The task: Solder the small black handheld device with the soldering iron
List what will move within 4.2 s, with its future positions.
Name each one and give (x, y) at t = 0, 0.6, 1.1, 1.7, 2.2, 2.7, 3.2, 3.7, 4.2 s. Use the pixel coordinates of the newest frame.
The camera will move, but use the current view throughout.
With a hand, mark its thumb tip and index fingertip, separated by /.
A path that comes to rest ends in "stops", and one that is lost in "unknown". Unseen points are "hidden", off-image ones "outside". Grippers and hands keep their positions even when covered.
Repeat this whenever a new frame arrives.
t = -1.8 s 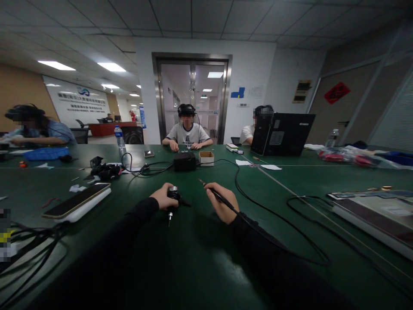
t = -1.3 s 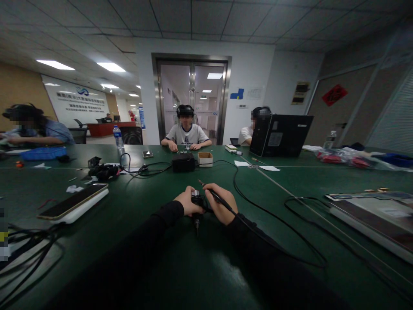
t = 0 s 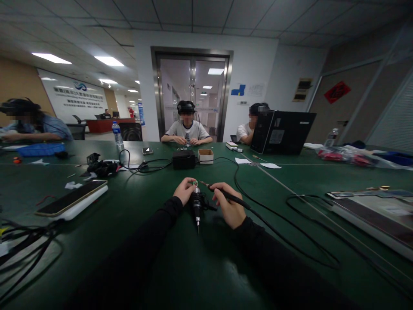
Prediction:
right hand: (215, 189)/(211, 190) (210, 194)/(204, 194) stops

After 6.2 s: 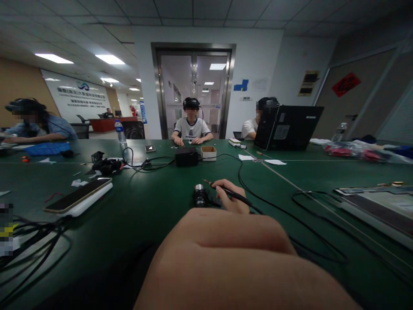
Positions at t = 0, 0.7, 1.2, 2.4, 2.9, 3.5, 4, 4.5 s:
small black handheld device with metal tip: (200, 197) (200, 197) (200, 197) (132, 191) (128, 193) (124, 194) (193, 199) (197, 196)

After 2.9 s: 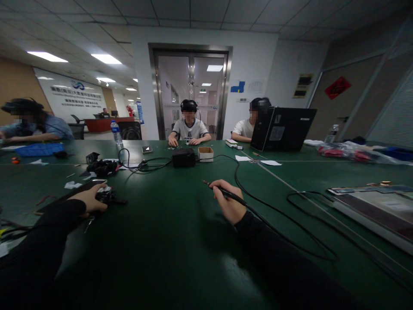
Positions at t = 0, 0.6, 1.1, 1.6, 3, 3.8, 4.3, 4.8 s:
small black handheld device with metal tip: (124, 194) (120, 196) (190, 200) (194, 197) stops
right hand: (215, 187)/(210, 188) (214, 187)/(208, 189) (215, 187)/(210, 188) (215, 186)/(210, 188) (208, 191)/(203, 191) stops

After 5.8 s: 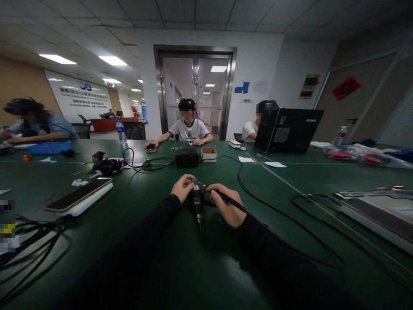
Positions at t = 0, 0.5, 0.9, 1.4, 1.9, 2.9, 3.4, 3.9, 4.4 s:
small black handheld device with metal tip: (197, 199) (198, 201) (198, 200) (197, 200) (197, 204) (114, 192) (114, 195) (189, 197) (200, 201)
left hand: (193, 185)/(194, 180) (194, 185)/(194, 180) (195, 185)/(194, 180) (194, 185)/(195, 181) (201, 192)/(195, 185) (117, 195)/(114, 184) (118, 202)/(114, 186) (194, 205)/(187, 187) (208, 197)/(196, 185)
right hand: (212, 192)/(207, 192) (212, 193)/(206, 194) (213, 192)/(207, 193) (213, 192)/(207, 193) (217, 188)/(212, 190) (216, 188)/(211, 190) (214, 189)/(209, 191) (217, 187)/(212, 188) (219, 186)/(213, 187)

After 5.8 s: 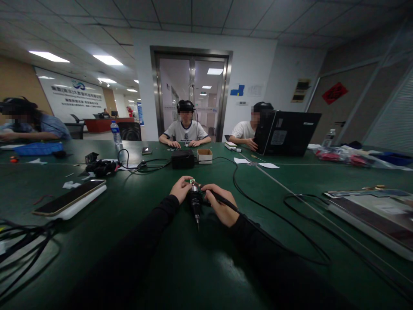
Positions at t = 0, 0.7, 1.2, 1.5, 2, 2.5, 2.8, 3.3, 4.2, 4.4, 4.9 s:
left hand: (193, 185)/(193, 180) (192, 185)/(193, 180) (192, 186)/(193, 180) (192, 186)/(193, 180) (193, 185)/(193, 180) (193, 185)/(193, 180) (192, 185)/(193, 179) (192, 185)/(192, 180) (192, 185)/(193, 183) (191, 185)/(192, 187) (201, 197)/(194, 187)

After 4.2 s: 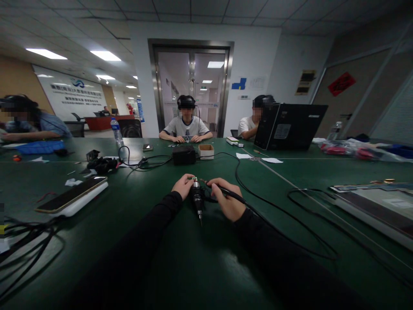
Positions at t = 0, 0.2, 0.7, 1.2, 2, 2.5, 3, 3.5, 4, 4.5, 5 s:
small black handheld device with metal tip: (197, 196) (198, 197) (197, 198) (194, 195) (110, 191) (105, 191) (112, 194) (166, 196) (199, 198) stops
left hand: (194, 181)/(195, 179) (193, 181)/(194, 183) (204, 193)/(196, 183) (199, 204)/(195, 184) (110, 199)/(111, 183) (103, 202)/(107, 182) (114, 200)/(113, 185) (173, 203)/(166, 186) (207, 207)/(198, 186) (197, 178)/(196, 188) (197, 183)/(196, 178)

